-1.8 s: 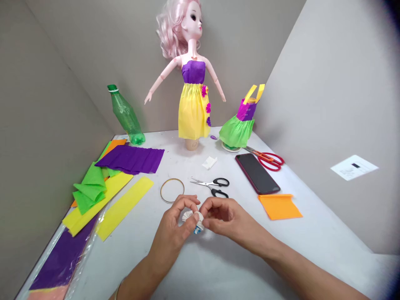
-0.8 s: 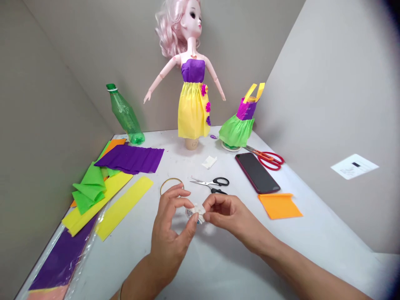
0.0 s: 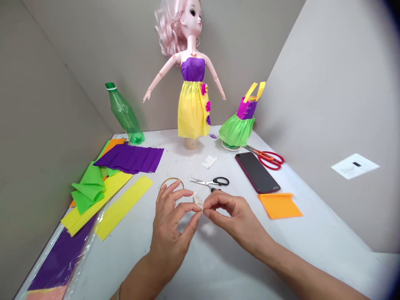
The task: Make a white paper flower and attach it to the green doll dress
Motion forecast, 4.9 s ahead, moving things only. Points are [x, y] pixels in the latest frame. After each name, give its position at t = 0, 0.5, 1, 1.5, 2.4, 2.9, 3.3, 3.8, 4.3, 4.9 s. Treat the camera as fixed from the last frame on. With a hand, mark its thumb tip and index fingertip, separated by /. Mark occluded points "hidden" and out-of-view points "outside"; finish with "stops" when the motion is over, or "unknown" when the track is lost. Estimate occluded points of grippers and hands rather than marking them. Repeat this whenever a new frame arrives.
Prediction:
white paper flower: [198, 202] [198, 201] [197, 201] [198, 201] [199, 208] [200, 210] [199, 210] [199, 214] stops

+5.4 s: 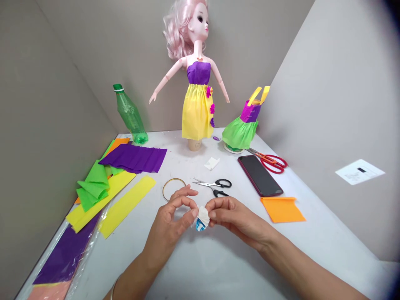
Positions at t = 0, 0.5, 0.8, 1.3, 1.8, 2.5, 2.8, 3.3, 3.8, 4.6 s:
white paper flower: [202, 218] [202, 216] [202, 217] [199, 213] [204, 203] [204, 200] stops
left hand: [196, 208]/[196, 215] [198, 212]/[201, 213] [198, 210]/[199, 214] [188, 200]/[185, 205] [181, 195]/[182, 202] [204, 212]/[208, 205] [203, 208]/[207, 199] [200, 206]/[203, 197] [202, 209]/[202, 208] [202, 209]/[200, 210]
right hand: [208, 216]/[205, 218] [208, 216]/[208, 219] [208, 217]/[207, 219] [207, 213]/[206, 216] [213, 202]/[213, 206] [213, 200]/[211, 205] [210, 203]/[210, 206] [201, 219]/[204, 213] [203, 209]/[204, 210] [203, 211]/[205, 214]

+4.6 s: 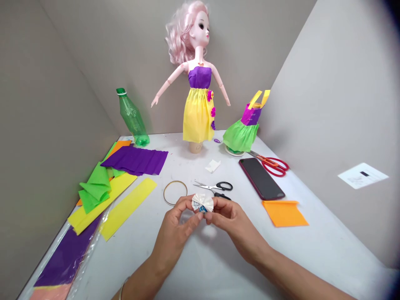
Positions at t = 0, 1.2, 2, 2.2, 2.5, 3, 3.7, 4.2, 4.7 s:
left hand: [202, 212]/[201, 213] [192, 209]/[192, 211] [195, 212]/[200, 212] [195, 212]/[200, 212] [195, 212]/[200, 212] [193, 212]/[200, 211] [193, 212]/[199, 214] [194, 213]/[199, 215] [191, 214]/[195, 217]
right hand: [203, 215]/[206, 217] [207, 207]/[211, 211] [205, 214]/[207, 217] [205, 214]/[207, 217] [205, 214]/[206, 218] [204, 214]/[207, 219] [202, 215]/[206, 219] [203, 215]/[206, 220] [207, 207]/[208, 212]

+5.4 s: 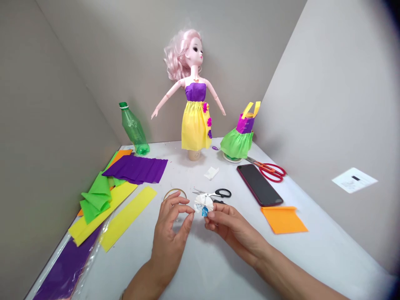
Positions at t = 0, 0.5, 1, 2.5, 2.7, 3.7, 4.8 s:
white paper flower: [204, 205] [199, 217] [199, 220] [200, 222] [200, 224] [192, 213] hidden
left hand: [191, 215]/[193, 215] [198, 218]/[198, 218] [200, 220]/[200, 218] [201, 225]/[198, 226] [200, 226]/[198, 225] [183, 211]/[188, 216] [192, 219]/[198, 227]
right hand: [207, 215]/[208, 220] [204, 227]/[199, 230] [204, 230]/[200, 232] [205, 232]/[203, 236] [205, 234]/[201, 237] [215, 219]/[218, 227] [210, 218]/[207, 229]

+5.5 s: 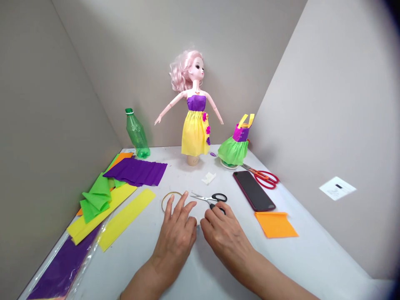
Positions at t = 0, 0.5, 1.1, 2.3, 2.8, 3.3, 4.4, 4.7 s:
white paper flower: hidden hidden [214, 199] [245, 144] stops
left hand: [190, 221]/[195, 228] [192, 221]/[196, 229] [183, 214]/[189, 210] [193, 218]/[202, 213] [244, 152]/[230, 138] unknown
right hand: [210, 219]/[207, 233] [208, 219]/[207, 231] [225, 199]/[221, 205] [255, 144]/[250, 148] [254, 143]/[248, 146] [254, 143]/[249, 146] [250, 142]/[245, 138] [251, 143]/[246, 140]

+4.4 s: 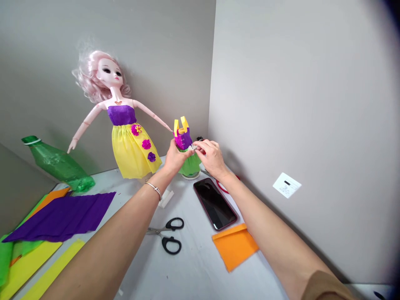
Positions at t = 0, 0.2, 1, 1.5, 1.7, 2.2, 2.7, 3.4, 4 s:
left hand: [195, 150]/[184, 141] [197, 150]/[185, 140] [194, 147]/[185, 140] [195, 147]/[185, 141] [197, 151]/[185, 139] [192, 154]/[183, 141] [191, 155]/[183, 141] [196, 155]/[184, 140] [198, 160]/[184, 137]
right hand: [198, 149]/[192, 146] [199, 149]/[193, 147] [196, 150]/[191, 148] [197, 150]/[191, 148] [197, 151]/[190, 148] [198, 151]/[190, 147] [198, 152]/[190, 146] [196, 156]/[194, 144] [196, 159]/[194, 145]

